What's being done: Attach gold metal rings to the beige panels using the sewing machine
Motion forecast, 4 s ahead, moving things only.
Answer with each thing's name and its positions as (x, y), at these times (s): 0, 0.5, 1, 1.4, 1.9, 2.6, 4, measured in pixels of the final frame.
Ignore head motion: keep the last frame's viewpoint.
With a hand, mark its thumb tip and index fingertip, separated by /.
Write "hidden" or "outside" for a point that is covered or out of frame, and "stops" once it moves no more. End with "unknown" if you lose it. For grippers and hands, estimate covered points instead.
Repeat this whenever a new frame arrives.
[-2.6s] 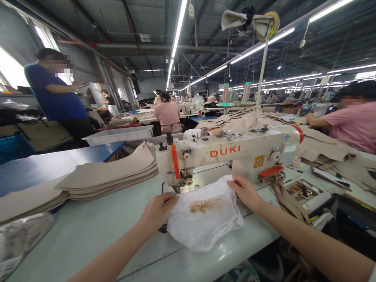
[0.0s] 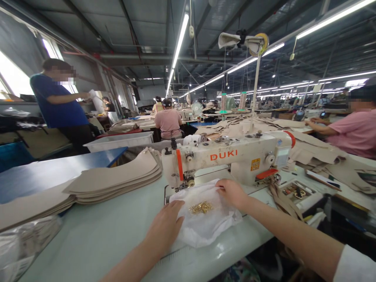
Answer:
white fabric pouch: (204, 213) (206, 212) (208, 210) (210, 211) (212, 208) (211, 206) (214, 203)
pile of gold metal rings: (201, 208) (203, 202) (210, 204) (211, 205) (218, 206) (213, 211) (212, 225)
left hand: (179, 217)/(185, 204) (183, 206)/(189, 209) (190, 200)/(193, 203) (194, 197)/(191, 201) (194, 199)/(193, 201) (193, 199)/(193, 202) (204, 211)/(192, 189)
right hand: (219, 190)/(216, 194) (216, 179)/(214, 183) (219, 172)/(215, 173) (219, 173)/(219, 179) (219, 168)/(219, 175) (219, 164)/(218, 171) (225, 173)/(224, 177)

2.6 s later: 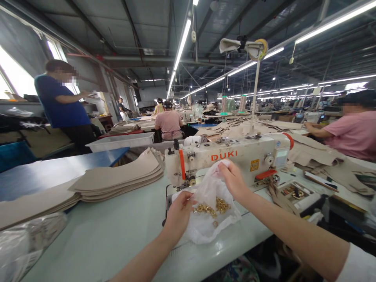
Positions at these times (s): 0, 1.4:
pile of gold metal rings: (213, 208) (213, 221)
left hand: (194, 197)/(194, 200) (205, 207)/(193, 187)
right hand: (220, 164)/(219, 170) (225, 171)/(224, 175)

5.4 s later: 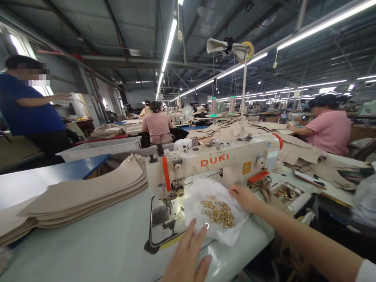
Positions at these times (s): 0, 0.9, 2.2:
white fabric pouch: (215, 208) (211, 193) (212, 193)
pile of gold metal rings: (219, 212) (213, 193) (213, 192)
left hand: (208, 249)/(209, 226) (197, 207)/(201, 192) unknown
right hand: (230, 191)/(232, 198) (228, 183)/(226, 179) (222, 202)/(215, 207)

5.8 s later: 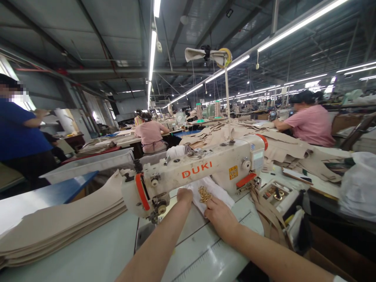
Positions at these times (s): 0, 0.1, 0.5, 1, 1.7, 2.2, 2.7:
right hand: (206, 216)/(207, 220) (207, 217)/(206, 220) (206, 213)/(207, 216) (215, 238)/(205, 226) (221, 208)/(211, 205) (220, 207)/(216, 211) (213, 197)/(210, 201)

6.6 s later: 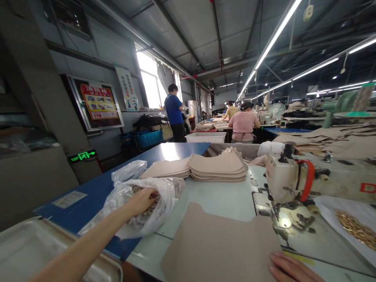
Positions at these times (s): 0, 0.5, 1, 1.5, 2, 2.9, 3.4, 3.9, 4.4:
beige fabric panel: hidden hidden (242, 243) (227, 224) stops
small beige fabric strip: hidden hidden hidden (272, 215) (272, 215) (272, 216) (275, 218) (276, 222) (272, 217)

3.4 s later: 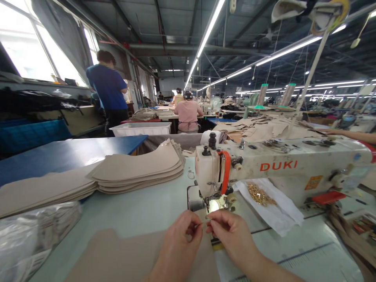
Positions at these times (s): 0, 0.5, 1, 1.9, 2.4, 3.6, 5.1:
small beige fabric strip: (203, 223) (204, 228) (200, 224) (200, 234) (203, 227) (204, 228) (201, 231)
single gold metal ring: (209, 222) (207, 225) (204, 224) (203, 234) (206, 227) (206, 227) (203, 232)
left hand: (200, 227)/(202, 232) (204, 230)/(199, 230) (202, 222)/(200, 220) (194, 239)/(196, 237) (204, 231)/(198, 226) (202, 231)/(201, 241) (192, 234)/(194, 233)
right hand: (209, 223)/(205, 221) (211, 228)/(208, 227) (205, 224)/(210, 224) (206, 239)/(208, 238) (210, 231)/(210, 232) (209, 232)/(206, 233) (210, 234)/(209, 237)

